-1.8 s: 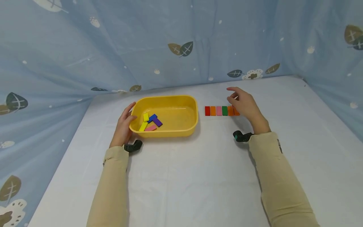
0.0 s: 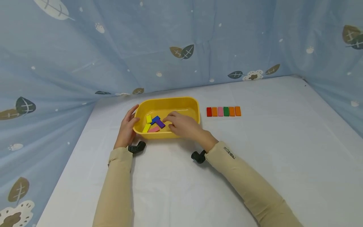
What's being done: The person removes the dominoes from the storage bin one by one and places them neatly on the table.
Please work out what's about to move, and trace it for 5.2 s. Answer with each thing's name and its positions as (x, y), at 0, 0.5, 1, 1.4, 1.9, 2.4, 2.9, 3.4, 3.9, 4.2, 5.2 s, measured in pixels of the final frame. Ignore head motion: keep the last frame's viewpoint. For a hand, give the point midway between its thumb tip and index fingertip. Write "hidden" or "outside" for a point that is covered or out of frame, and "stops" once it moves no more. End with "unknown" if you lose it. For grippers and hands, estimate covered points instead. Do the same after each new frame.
pink domino: (154, 129) (154, 129) (154, 129) (154, 129) (151, 130) hidden hidden hidden (166, 127) (186, 115) (231, 96)
right hand: (164, 125) (151, 123) (152, 125) (153, 129) (151, 133) (150, 134) (151, 134) (154, 133) (166, 126) (185, 114) (230, 92)

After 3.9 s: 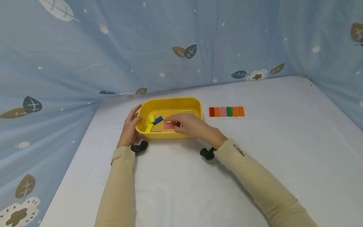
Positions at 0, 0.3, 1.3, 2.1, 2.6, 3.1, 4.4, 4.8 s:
pink domino: (168, 126) (188, 114) (234, 96) (249, 105) (248, 108) stops
right hand: (168, 125) (187, 113) (233, 92) (249, 102) (248, 105) (248, 107) (250, 105) (247, 98)

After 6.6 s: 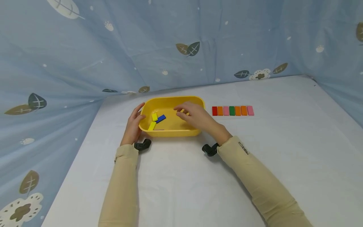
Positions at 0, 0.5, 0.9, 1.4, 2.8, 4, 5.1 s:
purple domino: (159, 130) hidden hidden hidden (156, 126) (167, 120) (203, 108)
right hand: (175, 113) (157, 122) (154, 130) (154, 136) (155, 126) (162, 120) (201, 106)

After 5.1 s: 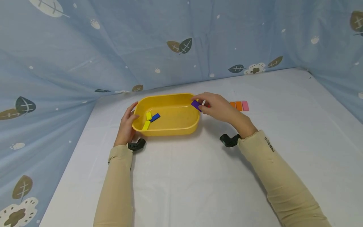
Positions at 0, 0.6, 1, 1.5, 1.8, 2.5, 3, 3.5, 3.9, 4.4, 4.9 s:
purple domino: (197, 105) (218, 93) (227, 91) (238, 91) (245, 93) (252, 102) (252, 104) stops
right hand: (194, 104) (216, 89) (227, 86) (238, 86) (245, 88) (254, 98) (254, 101) (253, 101) (252, 102) (252, 102) (253, 97)

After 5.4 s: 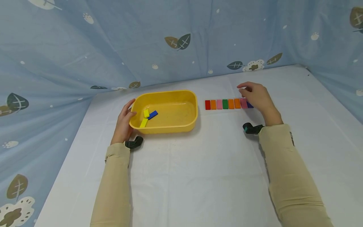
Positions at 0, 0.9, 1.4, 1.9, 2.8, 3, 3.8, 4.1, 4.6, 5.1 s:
yellow domino: (146, 113) (146, 113) (146, 113) (146, 113) hidden hidden hidden hidden (172, 105) (223, 92)
right hand: (239, 87) (206, 92) (176, 110) (154, 121) (138, 121) (138, 123) (154, 121) (153, 119) (168, 107) (221, 92)

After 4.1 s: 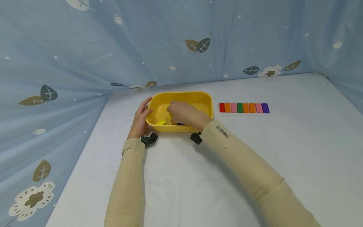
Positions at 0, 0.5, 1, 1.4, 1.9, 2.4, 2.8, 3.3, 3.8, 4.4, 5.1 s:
yellow domino: hidden (189, 105) (240, 94) (267, 93) (274, 102) (275, 107) (274, 106) (273, 106) (273, 106) (273, 107) (273, 111)
right hand: (170, 117) (186, 107) (238, 95) (266, 93) (273, 101) (275, 105) (277, 107) (273, 106) (274, 107) (274, 105) (259, 94)

